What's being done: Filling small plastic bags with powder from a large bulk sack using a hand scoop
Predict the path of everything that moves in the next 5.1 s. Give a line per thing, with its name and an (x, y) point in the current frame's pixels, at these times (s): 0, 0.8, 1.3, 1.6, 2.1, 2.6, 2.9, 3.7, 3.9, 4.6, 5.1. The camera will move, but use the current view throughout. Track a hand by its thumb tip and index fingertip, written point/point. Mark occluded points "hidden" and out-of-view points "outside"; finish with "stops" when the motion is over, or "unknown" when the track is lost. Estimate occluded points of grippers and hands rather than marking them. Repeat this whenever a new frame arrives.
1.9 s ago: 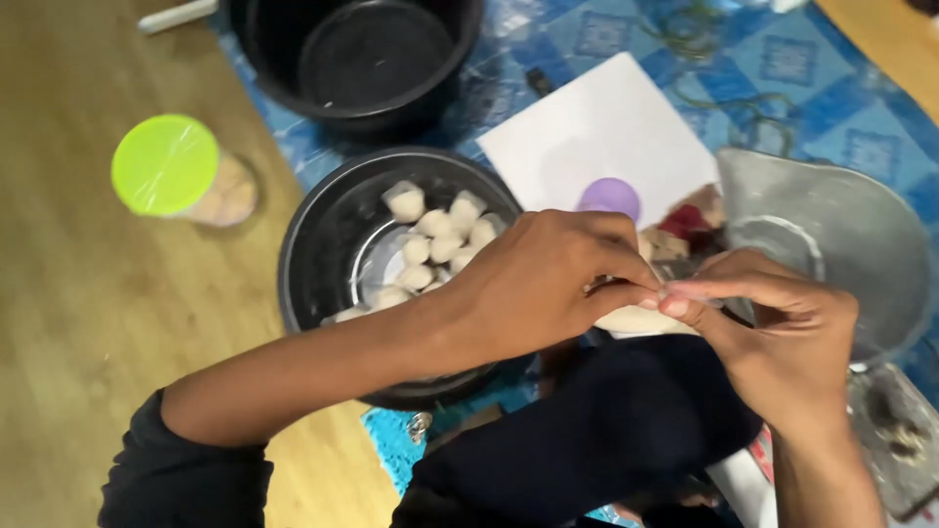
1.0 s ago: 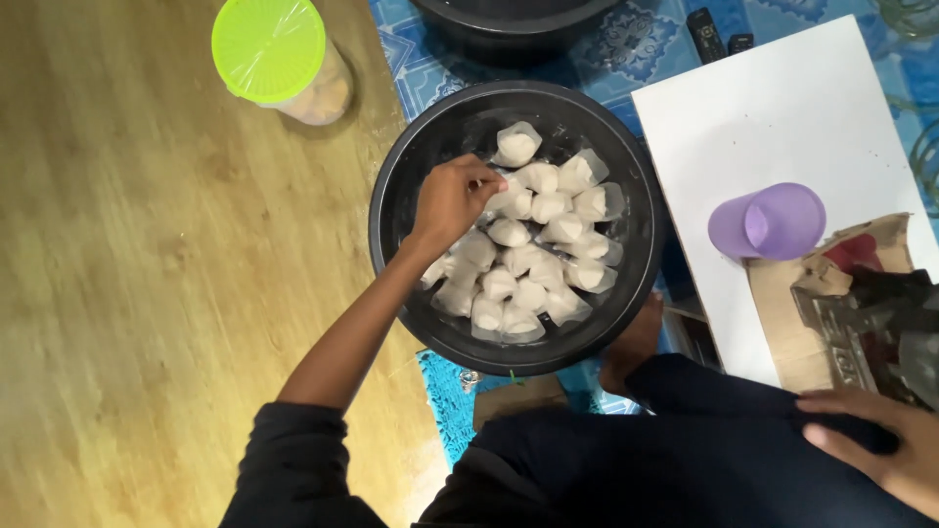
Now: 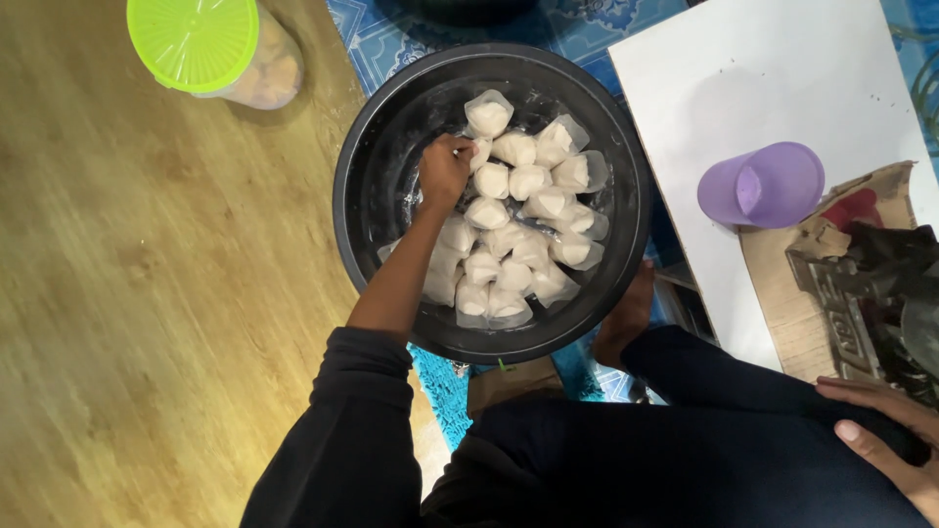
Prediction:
left hand: (471, 149)/(474, 144) (500, 171)/(497, 129) (536, 192)/(538, 168) (548, 222)/(559, 228) (569, 340)/(579, 328) (511, 352)/(523, 333) (515, 370)/(526, 357) (496, 369)/(505, 348) (525, 365)/(536, 357) outside outside
right hand: (837, 420)/(820, 385) (833, 416)/(820, 377) (835, 417)/(824, 377) (844, 424)/(830, 381) (854, 436)/(839, 392) (854, 435)/(836, 391) (854, 439)/(837, 395) (857, 443)/(840, 402) (852, 436)/(840, 408) (903, 489)/(904, 459) (816, 512)/outside

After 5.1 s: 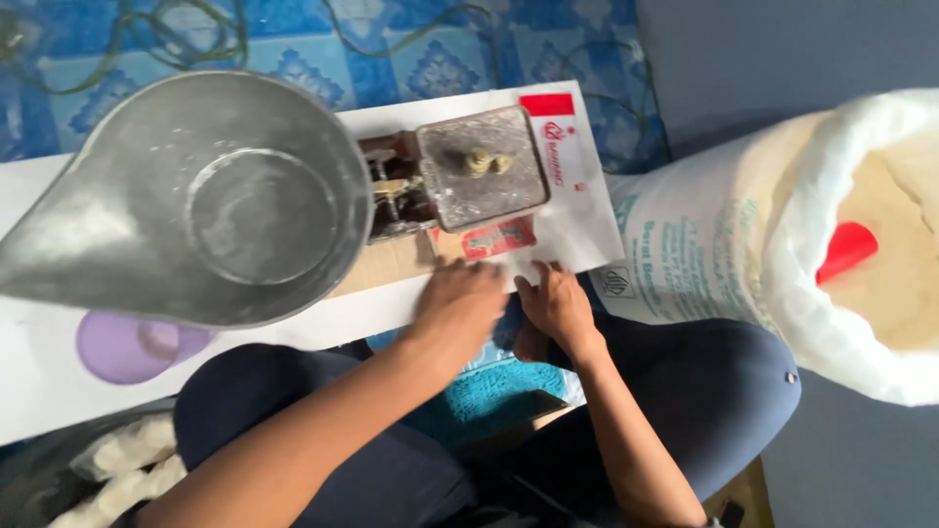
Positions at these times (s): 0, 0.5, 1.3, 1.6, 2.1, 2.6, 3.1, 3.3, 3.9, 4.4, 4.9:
small clear plastic bag: hidden hidden hidden hidden (564, 223) (566, 222) (569, 209) (566, 210) (566, 241) (557, 262) (556, 266)
left hand: (492, 315)/(492, 291) (471, 337)/(471, 298) (473, 317)/(470, 285) (476, 317)/(472, 283) (476, 318)/(469, 282) (473, 315)/(467, 281) (475, 319)/(469, 285) (475, 320)/(468, 285) (475, 324)/(468, 288) (477, 326)/(472, 288) (483, 321)/(478, 283)
right hand: (517, 283)/(535, 262) (529, 264)/(562, 239) (540, 246)/(567, 222) (546, 238)/(572, 215) (568, 252)/(576, 242) (573, 254)/(574, 220) (549, 226)/(564, 199) (540, 230)/(556, 202) (514, 280)/(556, 251) (521, 298)/(525, 286) (528, 295)/(524, 293)

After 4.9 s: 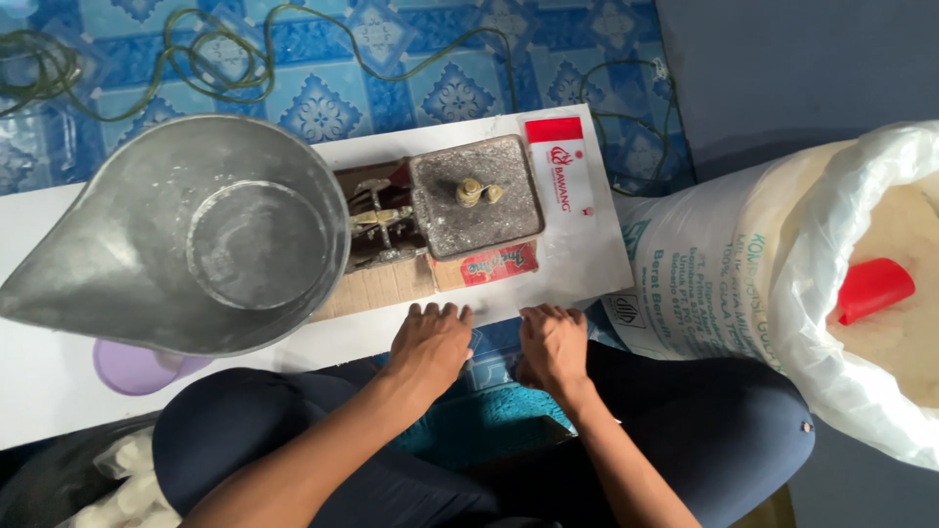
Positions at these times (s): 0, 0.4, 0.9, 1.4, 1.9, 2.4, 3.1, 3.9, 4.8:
small clear plastic bag: (555, 293) (533, 314) (489, 287) (476, 188) (427, 118) (446, 100) (421, 90) (374, 116) (410, 145)
left hand: (467, 349)/(465, 310) (533, 355)/(534, 258) (496, 302)/(487, 266) (430, 250)/(419, 217) (370, 151)/(328, 78) (384, 136)/(377, 101) (346, 105)/(355, 92) (407, 130)/(400, 129) (404, 133)/(397, 122)
right hand: (525, 321)/(521, 319) (515, 319)/(502, 318) (483, 262)/(470, 254) (556, 127)/(551, 110) (517, 58)/(512, 43) (537, 64)/(534, 48) (532, 57)/outside (401, 170)/(401, 110) (424, 140)/(425, 117)

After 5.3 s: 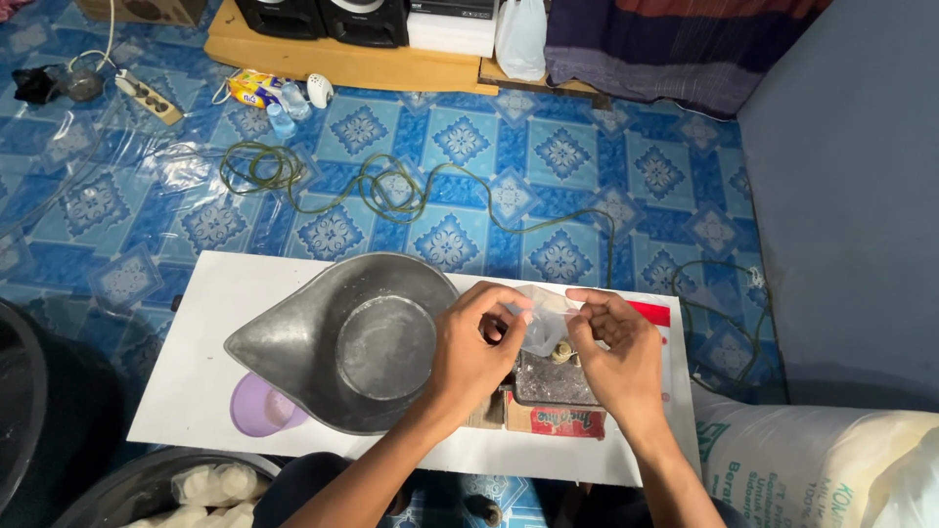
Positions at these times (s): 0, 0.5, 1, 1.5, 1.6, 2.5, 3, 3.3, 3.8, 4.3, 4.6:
small clear plastic bag: (543, 318) (539, 301) (531, 299) (536, 302) (535, 307) (787, 393) outside outside outside outside outside
left hand: (523, 317)/(531, 311) (511, 320)/(534, 308) (510, 332)/(525, 314) (518, 339)/(531, 319) (518, 336)/(529, 314) (766, 385)/(776, 367) outside outside outside outside outside
right hand: (574, 321)/(569, 296) (578, 318)/(565, 319) (570, 329)/(552, 312) (564, 323)/(558, 312) (566, 331)/(556, 316) (815, 416)/(817, 416) outside outside outside outside outside

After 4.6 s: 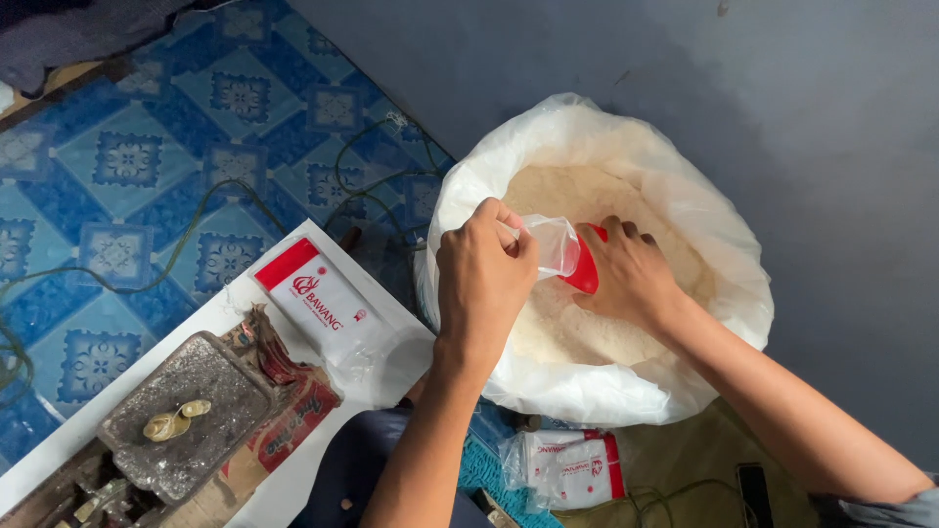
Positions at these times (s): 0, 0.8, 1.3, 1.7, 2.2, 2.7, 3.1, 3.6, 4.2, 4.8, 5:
red plastic scoop cup: (585, 257) (566, 237) (576, 264) (607, 262) (628, 225) (615, 217) (617, 215) stops
left hand: (516, 239)/(516, 239) (514, 235)/(514, 239) (512, 232)/(512, 235) (507, 232)/(509, 237) (514, 236)/(513, 241) (524, 238)/(521, 243) (528, 242)/(527, 240) (532, 241)/(528, 240) stops
right hand: (578, 299)/(581, 235) (565, 273)/(561, 211) (561, 286)/(561, 240) (627, 258)/(622, 223) (654, 224)/(651, 182) (622, 234)/(639, 168) (618, 241)/(642, 164) (620, 244)/(648, 167) (621, 249)/(651, 164) stops

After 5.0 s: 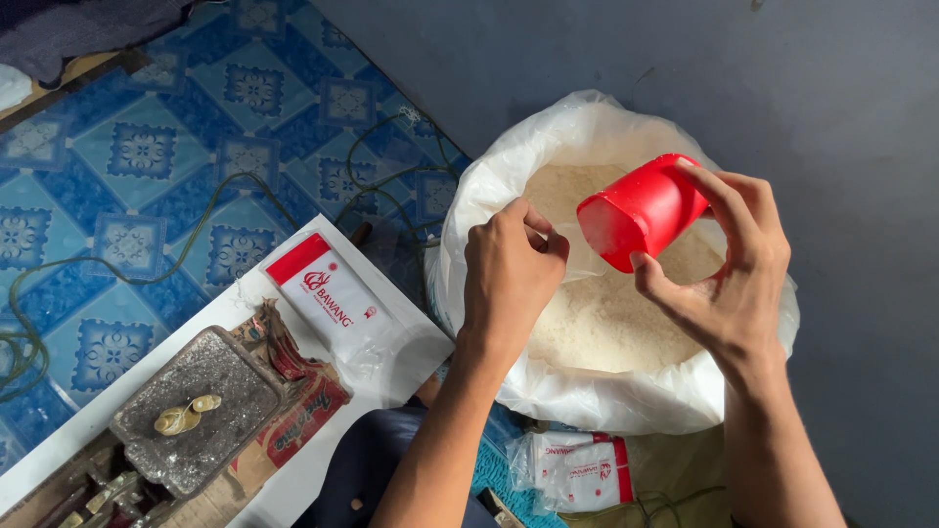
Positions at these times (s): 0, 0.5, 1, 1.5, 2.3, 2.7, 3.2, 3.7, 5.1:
red plastic scoop cup: (640, 210) (640, 208) (641, 206) (640, 206) (639, 205) (639, 207) (639, 205) (660, 226) (583, 281)
left hand: (556, 240)/(549, 242) (556, 241)/(551, 241) (556, 241)/(552, 242) (559, 240)/(553, 240) (559, 239)/(553, 240) (559, 241)/(552, 239) (564, 239)/(552, 238) (549, 237)/(548, 244) (538, 226)/(539, 228)
right hand: (641, 255)/(681, 168) (639, 258)/(680, 167) (638, 256)/(680, 166) (633, 261)/(682, 168) (623, 264)/(683, 171) (618, 267)/(683, 176) (615, 259)/(683, 193) (679, 224)/(704, 187) (618, 232)/(633, 266)

